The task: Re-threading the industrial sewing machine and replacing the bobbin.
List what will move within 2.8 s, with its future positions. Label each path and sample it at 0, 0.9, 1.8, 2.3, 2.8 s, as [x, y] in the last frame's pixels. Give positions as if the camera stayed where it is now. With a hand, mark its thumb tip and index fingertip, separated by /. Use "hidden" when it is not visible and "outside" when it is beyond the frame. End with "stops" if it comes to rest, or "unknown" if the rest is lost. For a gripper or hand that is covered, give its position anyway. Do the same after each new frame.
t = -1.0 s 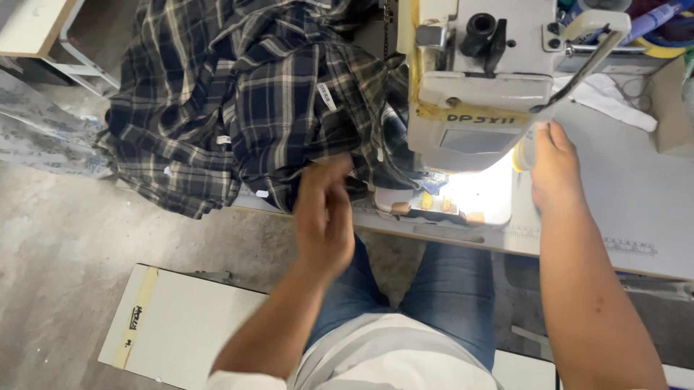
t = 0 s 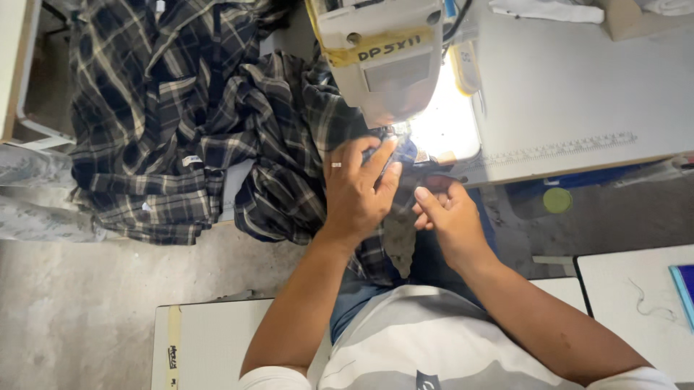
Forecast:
dark plaid shirt: [304, 168] [305, 161] [299, 151] [314, 163] [317, 164]
right hand: [420, 195]/[424, 193] [404, 218]/[400, 228] [514, 131]/[516, 126] [495, 137]/[501, 131] [492, 139]/[499, 132]

